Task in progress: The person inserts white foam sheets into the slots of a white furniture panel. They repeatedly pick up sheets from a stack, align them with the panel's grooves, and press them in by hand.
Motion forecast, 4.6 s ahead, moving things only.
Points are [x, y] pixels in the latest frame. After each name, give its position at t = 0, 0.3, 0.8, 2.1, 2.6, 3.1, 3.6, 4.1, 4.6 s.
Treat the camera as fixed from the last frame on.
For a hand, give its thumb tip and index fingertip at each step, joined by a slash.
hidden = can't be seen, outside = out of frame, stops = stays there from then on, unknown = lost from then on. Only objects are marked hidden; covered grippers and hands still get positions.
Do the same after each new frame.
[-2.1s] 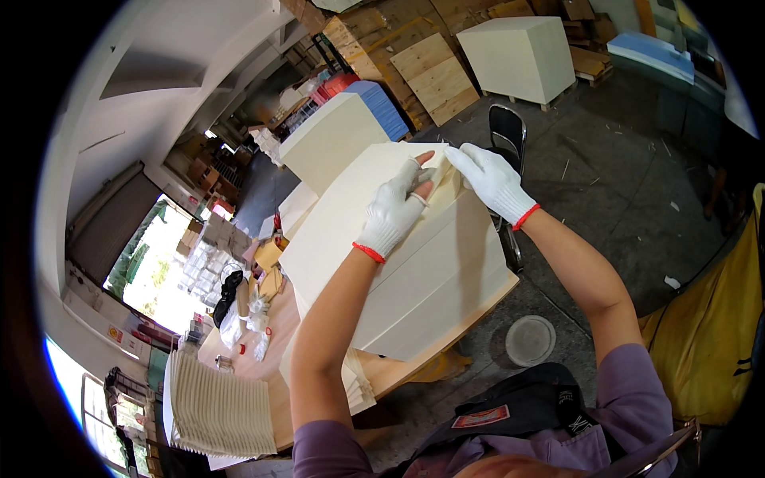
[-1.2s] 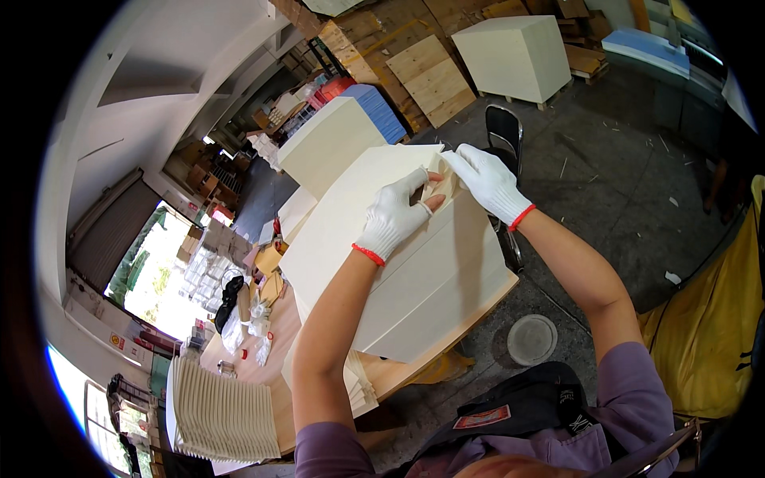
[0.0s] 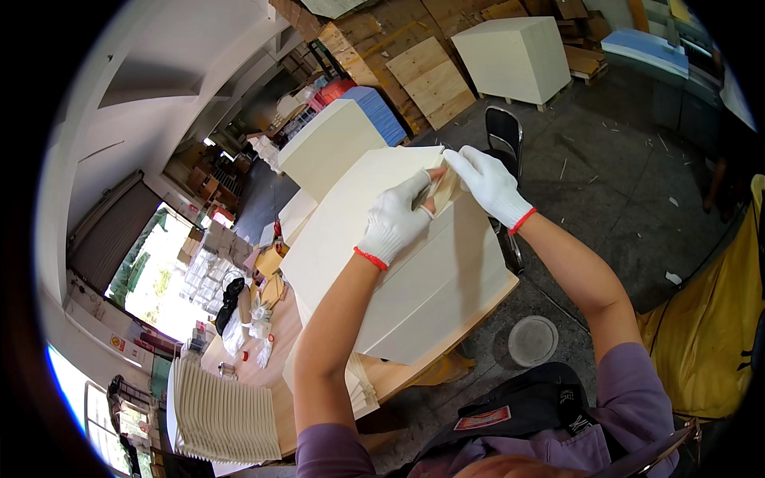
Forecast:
fanned bunch of cream sheets: [355, 221] [355, 221] [356, 222] [354, 219] [355, 218] [352, 225] [345, 236] [387, 262] [264, 351]
left hand: [426, 200]/[435, 173] [428, 191]/[429, 164] [434, 192]/[433, 173] [437, 199]/[435, 184] [436, 198]/[436, 185] [439, 199]/[441, 180] [422, 279]/[426, 258] [334, 330]/[376, 307] [300, 415]/[292, 401]
right hand: [450, 156]/[462, 173] [450, 163]/[463, 175] [459, 160]/[473, 173] [447, 160]/[460, 173] [447, 160]/[461, 174] [449, 158]/[463, 169] [399, 196]/[393, 198] [493, 203]/[483, 208] [346, 315]/[335, 299]

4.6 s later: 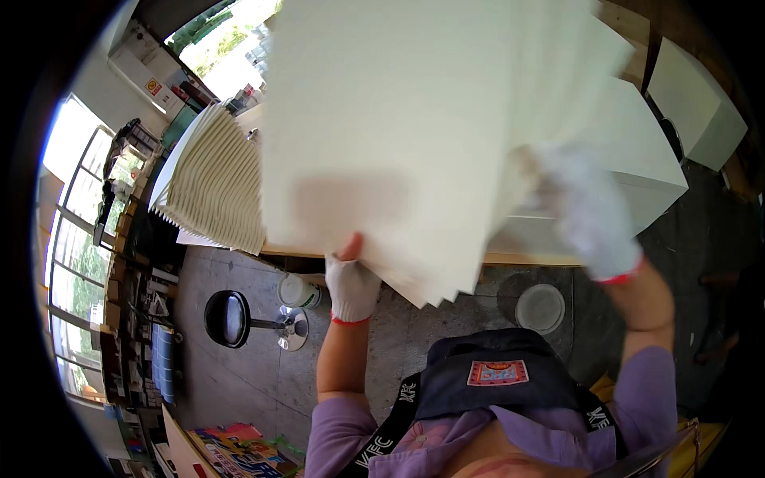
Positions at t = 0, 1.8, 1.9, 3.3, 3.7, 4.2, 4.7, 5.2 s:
fanned bunch of cream sheets: [400, 131] [426, 197] stops
left hand: [352, 232]/[347, 208] [457, 175]/[461, 143] [498, 161]/[511, 135] [636, 149]/[642, 131] [638, 155]/[643, 136] [637, 158]/[637, 140] [637, 158]/[639, 142] [635, 157]/[653, 144]
right hand: [543, 173]/[523, 143] [674, 218]/[663, 222] [685, 204]/[673, 208] [676, 137]/[662, 155] [678, 139]/[662, 156] [676, 138]/[662, 156] [673, 138]/[662, 157] [682, 149]/[674, 170]

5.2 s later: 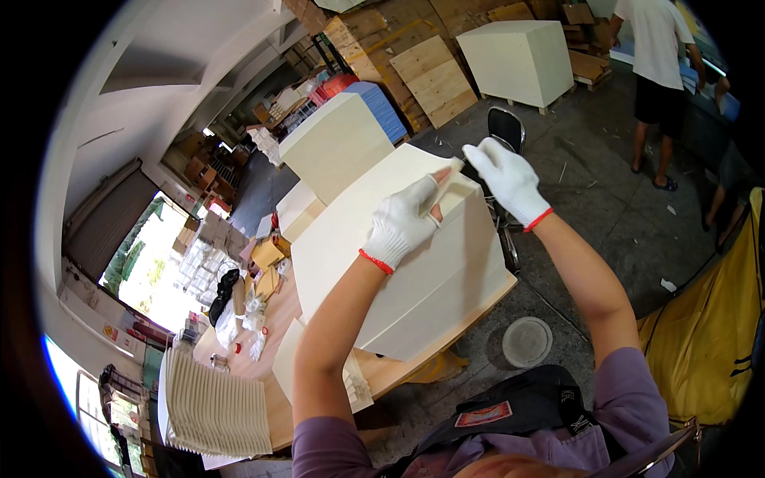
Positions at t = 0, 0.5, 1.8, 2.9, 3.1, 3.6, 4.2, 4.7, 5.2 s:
right hand: [464, 153]/[482, 169] [451, 172]/[469, 170] [455, 155]/[469, 175] [455, 157]/[467, 175] [470, 151]/[477, 165] [453, 179]/[466, 173] [456, 159]/[467, 174] stops

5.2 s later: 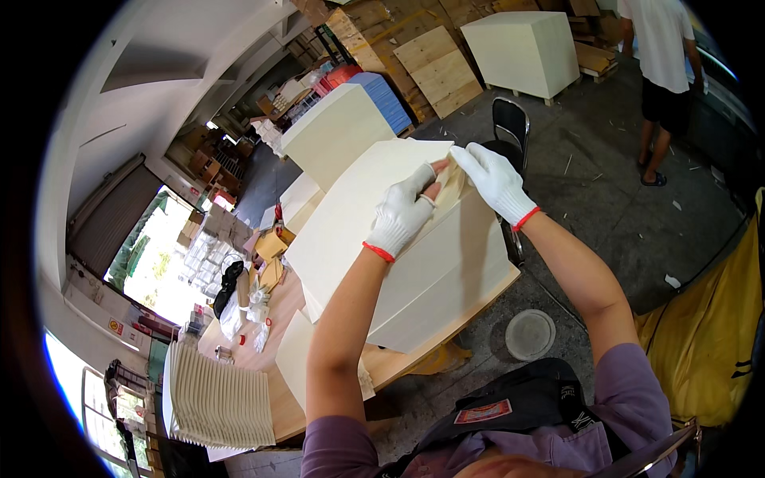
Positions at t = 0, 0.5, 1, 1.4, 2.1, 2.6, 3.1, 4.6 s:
right hand: [457, 150]/[471, 167] [458, 150]/[472, 168] [457, 151]/[473, 168] [459, 149]/[474, 168] [454, 169]/[463, 166] [459, 157]/[463, 164] stops

